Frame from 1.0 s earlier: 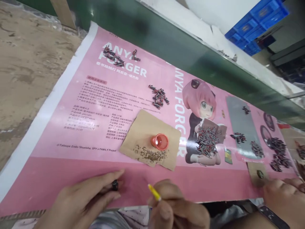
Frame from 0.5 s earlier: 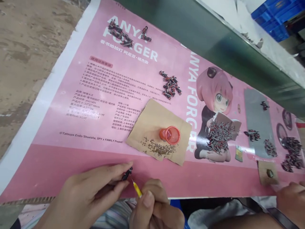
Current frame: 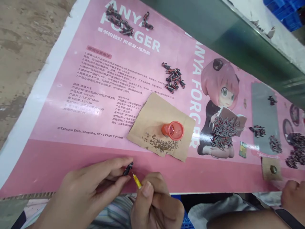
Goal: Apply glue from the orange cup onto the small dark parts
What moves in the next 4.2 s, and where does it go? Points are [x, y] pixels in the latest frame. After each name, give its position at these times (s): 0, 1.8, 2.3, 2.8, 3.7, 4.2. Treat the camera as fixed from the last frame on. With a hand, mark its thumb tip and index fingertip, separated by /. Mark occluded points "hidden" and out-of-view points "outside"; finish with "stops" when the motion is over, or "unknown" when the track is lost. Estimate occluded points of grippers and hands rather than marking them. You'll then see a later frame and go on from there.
long yellow-tipped glue brush: [142, 189] [290, 155] outside [163, 217] [157, 213] hidden
right hand: [151, 180]/[144, 208] [194, 132]/[185, 136] [199, 133]/[188, 139] [144, 193]/[135, 208] [139, 184]/[134, 204] unknown

